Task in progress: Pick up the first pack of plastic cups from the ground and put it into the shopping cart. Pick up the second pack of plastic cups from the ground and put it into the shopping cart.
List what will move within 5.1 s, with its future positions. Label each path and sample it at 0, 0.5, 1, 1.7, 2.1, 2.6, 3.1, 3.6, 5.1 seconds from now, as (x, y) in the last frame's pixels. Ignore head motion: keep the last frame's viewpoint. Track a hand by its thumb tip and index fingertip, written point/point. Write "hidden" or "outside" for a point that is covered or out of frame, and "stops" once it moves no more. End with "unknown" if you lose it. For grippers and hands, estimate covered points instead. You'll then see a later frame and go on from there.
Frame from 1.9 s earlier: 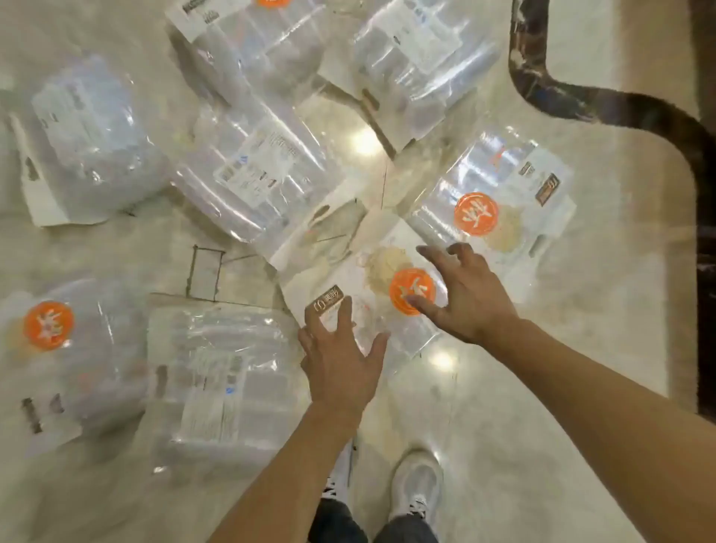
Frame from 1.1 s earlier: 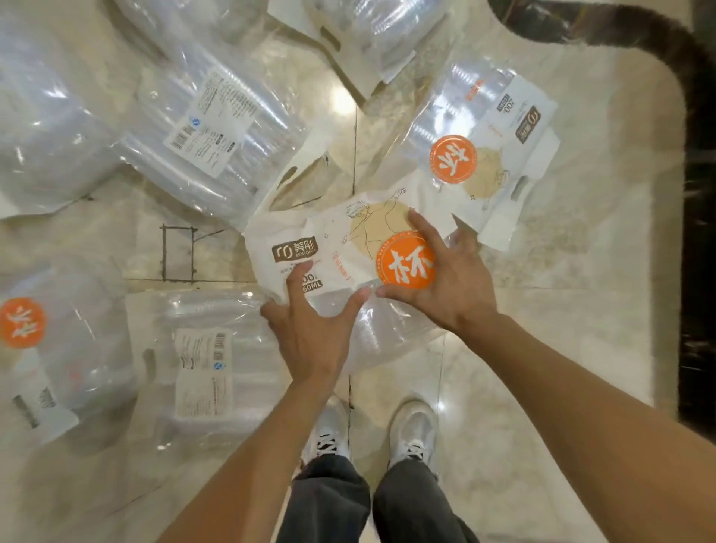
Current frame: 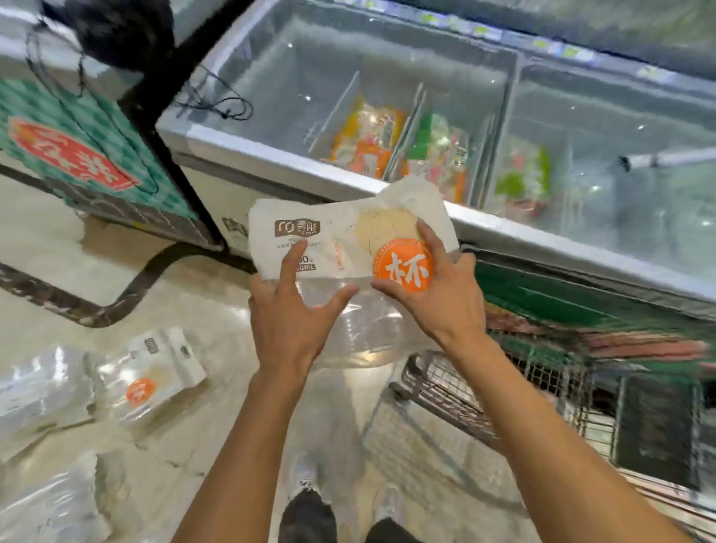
pack of clear plastic cups: (354, 272) (521, 282) (517, 310) (491, 319) (474, 337) stops
pack of clear plastic cups: (148, 378) (148, 378) (148, 378) (148, 378) (148, 378) (148, 378) (148, 378) (148, 378) (129, 370)
left hand: (357, 284)/(305, 238) (516, 289)/(484, 247) (518, 318)/(489, 284) (493, 313)/(469, 290) (498, 273)/(475, 249) (249, 264)/(205, 248) outside outside (114, 368)/(89, 385)
right hand: (374, 278)/(422, 217) (531, 287)/(581, 269) (528, 322)/(570, 307) (496, 324)/(529, 314) (507, 274)/(531, 261) (319, 217)/(342, 187) (38, 253)/(51, 210) outside/(3, 265) (119, 357)/(115, 329)

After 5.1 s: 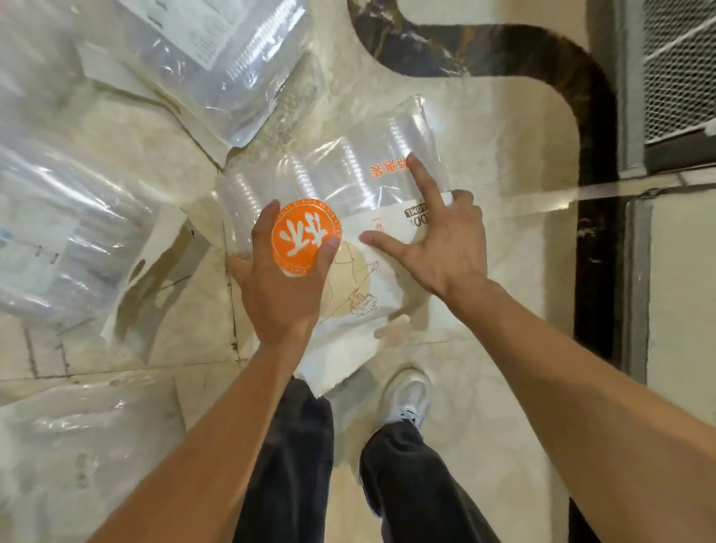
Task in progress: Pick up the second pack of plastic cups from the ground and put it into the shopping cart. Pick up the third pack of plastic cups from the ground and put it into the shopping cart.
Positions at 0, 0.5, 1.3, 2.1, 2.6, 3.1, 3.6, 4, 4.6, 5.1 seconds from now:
pack of clear plastic cups: (338, 237) hidden hidden hidden hidden outside hidden hidden hidden hidden

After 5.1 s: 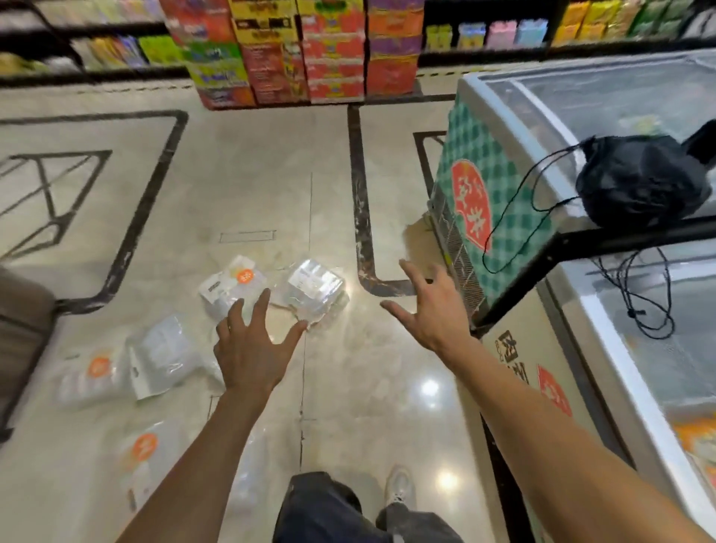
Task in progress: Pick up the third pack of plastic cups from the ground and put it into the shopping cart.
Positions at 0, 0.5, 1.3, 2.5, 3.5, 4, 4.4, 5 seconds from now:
pack of clear plastic cups: (312, 289) (312, 289) (312, 289) (316, 290) (312, 164) (420, 192) (562, 337) outside
left hand: (303, 322)/(264, 292) (276, 239)/(247, 235) (311, 249)/(297, 262) (313, 281)/(299, 293) (302, 134)/(284, 125) (421, 161)/(415, 135) (593, 318)/(595, 265) outside
right hand: (382, 298)/(403, 264) (294, 221)/(299, 194) (298, 247)/(290, 239) (309, 275)/(301, 260) (315, 131)/(348, 110) (437, 169)/(498, 170) (618, 345)/outside outside

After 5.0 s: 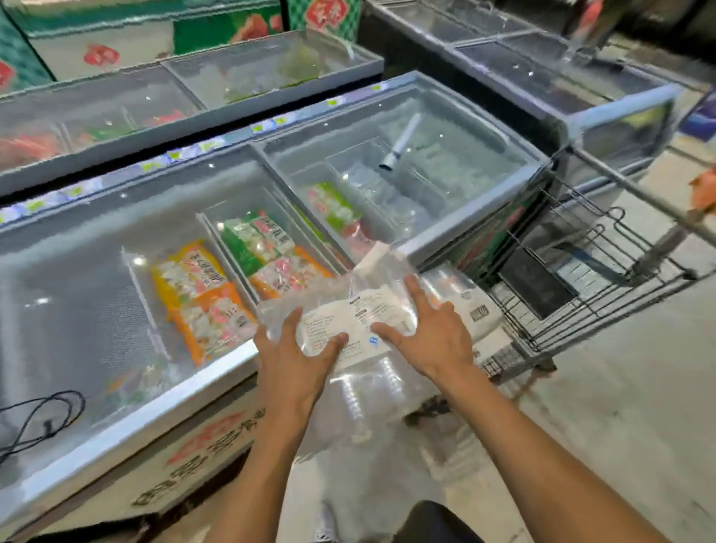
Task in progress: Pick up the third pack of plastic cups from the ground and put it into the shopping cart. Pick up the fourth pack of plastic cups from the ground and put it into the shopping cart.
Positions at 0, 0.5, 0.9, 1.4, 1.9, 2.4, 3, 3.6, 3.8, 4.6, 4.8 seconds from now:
pack of clear plastic cups: (352, 347) (458, 274) (437, 276) (445, 275) (453, 283) stops
left hand: (346, 331)/(300, 305) (459, 262)/(414, 253) (442, 271)/(406, 267) (444, 263)/(405, 258) (424, 270)/(378, 270) outside unknown
right hand: (371, 324)/(410, 272) (471, 259)/(487, 230) (452, 262)/(468, 244) (454, 262)/(468, 235) (444, 249)/(434, 229) (363, 515)/(312, 452) outside outside outside outside outside

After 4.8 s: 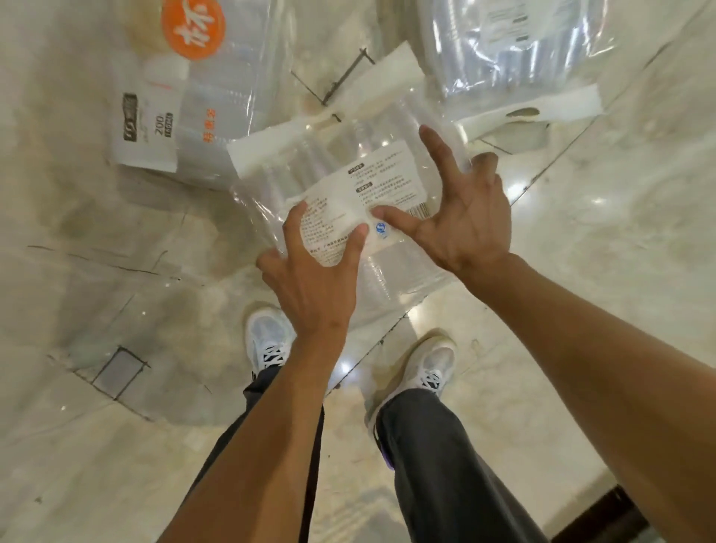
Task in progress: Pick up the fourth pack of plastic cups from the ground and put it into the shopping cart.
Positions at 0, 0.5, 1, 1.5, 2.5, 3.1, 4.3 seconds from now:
pack of clear plastic cups: (352, 196) hidden hidden hidden hidden hidden outside

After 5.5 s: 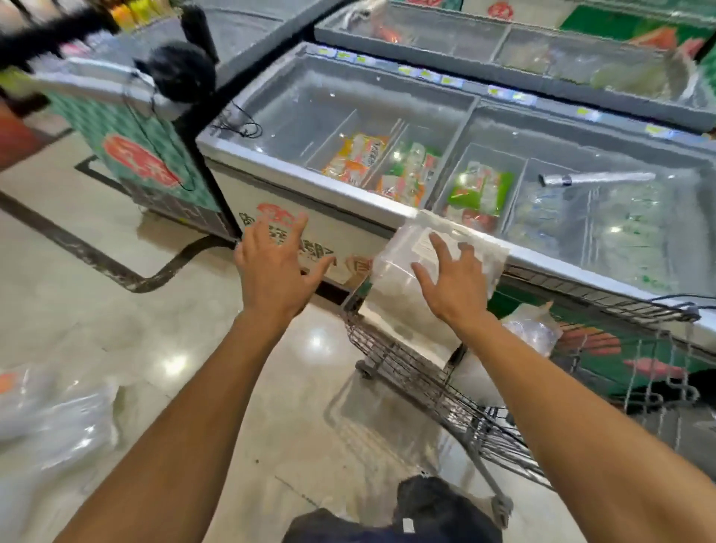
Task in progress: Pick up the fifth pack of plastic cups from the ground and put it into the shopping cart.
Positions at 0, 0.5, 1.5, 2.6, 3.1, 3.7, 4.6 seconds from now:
pack of clear plastic cups: (67, 431) (67, 431) (67, 431) (67, 431) (57, 430) outside outside
left hand: (328, 252)/(300, 216) (58, 300)/(0, 283) outside (30, 430)/(21, 448) (58, 428)/(34, 450) outside outside
right hand: (415, 261)/(434, 235) (173, 246)/(186, 210) outside (33, 408)/(28, 397) (47, 418)/(44, 401) outside outside

